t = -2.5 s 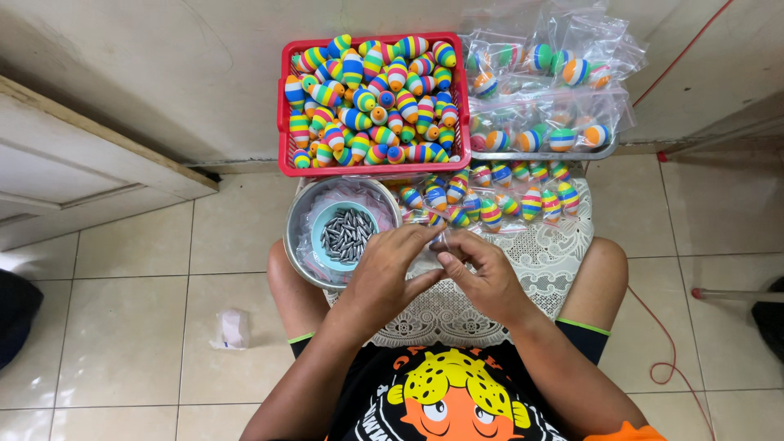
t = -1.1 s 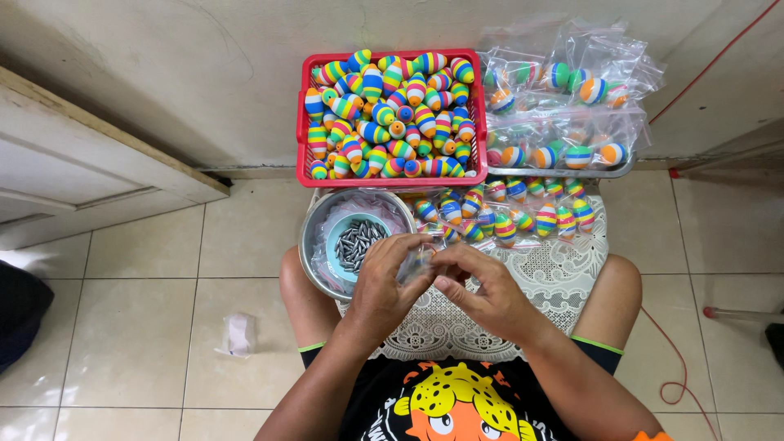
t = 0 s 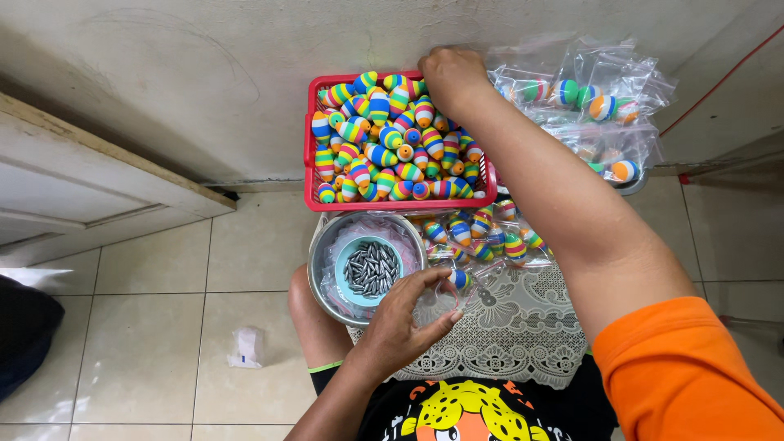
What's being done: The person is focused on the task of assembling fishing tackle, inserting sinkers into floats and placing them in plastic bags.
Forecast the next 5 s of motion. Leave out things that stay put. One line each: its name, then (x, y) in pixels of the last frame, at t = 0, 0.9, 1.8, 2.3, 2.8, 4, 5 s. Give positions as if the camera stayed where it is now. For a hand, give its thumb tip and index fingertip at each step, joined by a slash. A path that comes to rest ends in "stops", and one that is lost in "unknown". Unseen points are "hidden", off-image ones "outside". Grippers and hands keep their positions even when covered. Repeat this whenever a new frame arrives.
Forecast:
small clear zip bag: (431, 300) (438, 257) (443, 267) (447, 269) (439, 265) (451, 276) (445, 274)
rainbow-striped fishing float: hidden (472, 239) (460, 257) (449, 266) (436, 264) (450, 277) (439, 277)
left hand: (458, 316)/(453, 273) (458, 271)/(440, 225) (465, 279)/(456, 233) (471, 278)/(463, 236) (457, 280)/(427, 226) (456, 265)/(456, 264) (472, 275)/(463, 263)
right hand: (441, 79)/(430, 75) (479, 256)/(486, 222) (471, 266)/(472, 239) (449, 281)/(459, 257) (474, 262)/(465, 264) (472, 280)/(476, 268) (467, 271)/(463, 268)

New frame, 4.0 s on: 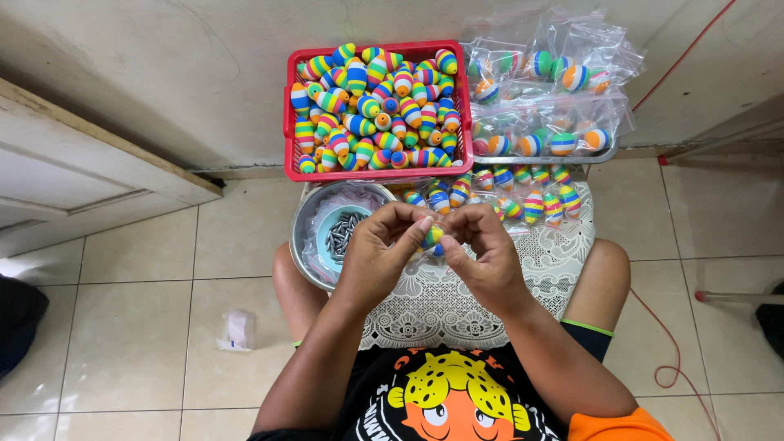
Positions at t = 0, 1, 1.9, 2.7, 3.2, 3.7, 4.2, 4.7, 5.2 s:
left hand: (431, 223)/(432, 223) (446, 230)/(438, 221) (435, 223)/(433, 228) (439, 228)/(439, 231) (426, 222)/(428, 225) (430, 221)/(432, 216) (434, 224)/(434, 228) (434, 222)/(433, 226) (427, 222)/(428, 223)
right hand: (447, 238)/(452, 228) (445, 233)/(441, 231) (437, 238)/(434, 232) (439, 237)/(437, 235) (438, 237)/(437, 231) (440, 238)/(437, 234) stops

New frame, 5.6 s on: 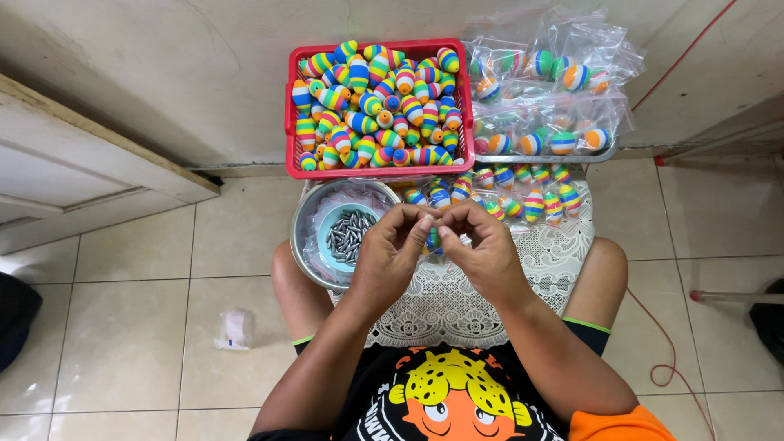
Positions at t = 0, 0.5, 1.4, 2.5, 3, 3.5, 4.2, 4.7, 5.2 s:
small clear zip bag: (432, 234) (432, 234) (439, 242) (436, 229) (443, 236) (429, 241) (452, 254) (472, 222) (458, 236)
rainbow-striped fishing float: (430, 240) (429, 240) (432, 248) (427, 229) (436, 237) (423, 243) (450, 255) (468, 225) (456, 236)
left hand: (430, 219)/(435, 225) (430, 219)/(433, 222) (444, 226)/(443, 231) (451, 236)/(436, 216) (463, 247)/(444, 222) (452, 259)/(429, 227) (453, 247)/(451, 248) (482, 217)/(478, 216) (455, 216)/(458, 224)
right hand: (438, 230)/(439, 227) (436, 229)/(436, 228) (443, 236)/(443, 236) (464, 246)/(461, 235) (468, 250)/(465, 245) (452, 247)/(450, 244) (462, 261)/(463, 256) (481, 227)/(480, 220) (476, 233)/(469, 230)

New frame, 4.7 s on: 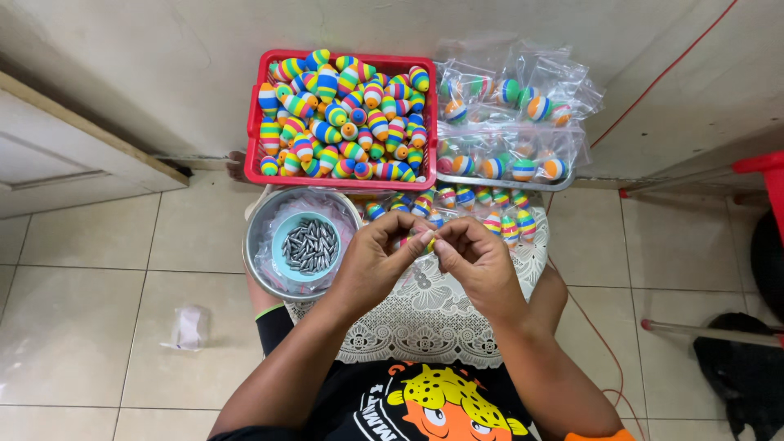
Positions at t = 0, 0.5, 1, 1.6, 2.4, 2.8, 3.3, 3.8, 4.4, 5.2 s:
small clear zip bag: (424, 239) (409, 253) (402, 256) (392, 257) stops
rainbow-striped fishing float: (420, 243) (408, 253) (399, 261) (387, 263) (387, 267) (387, 269) (387, 268) (384, 265) (386, 267) (387, 259)
left hand: (433, 236)/(429, 234) (406, 233)/(409, 241) (401, 240)/(406, 248) (391, 243)/(395, 245) (398, 250)/(397, 255) (392, 245)/(394, 255) (393, 251)/(393, 255) (384, 244)/(388, 252) (397, 252)/(396, 260) (384, 240)/(390, 250)
right hand: (433, 244)/(433, 237) (428, 251)/(422, 247) (412, 252)/(410, 250) (402, 252)/(400, 252) (400, 258)/(400, 260) (402, 255)/(401, 255) (399, 258)/(399, 258) (402, 267)/(402, 270) (406, 268)/(402, 267) (408, 275)/(408, 277)

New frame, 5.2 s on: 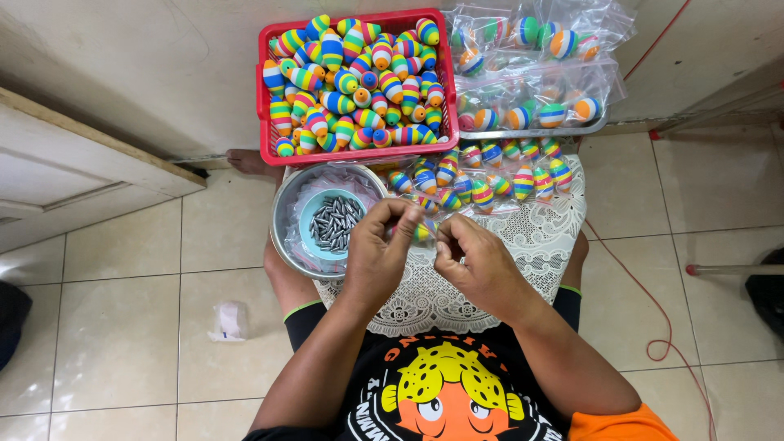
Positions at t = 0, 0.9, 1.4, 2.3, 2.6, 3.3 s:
left hand: (414, 210)/(421, 219) (425, 220)/(424, 208) stops
right hand: (441, 244)/(440, 246) (442, 221)/(438, 218) stops

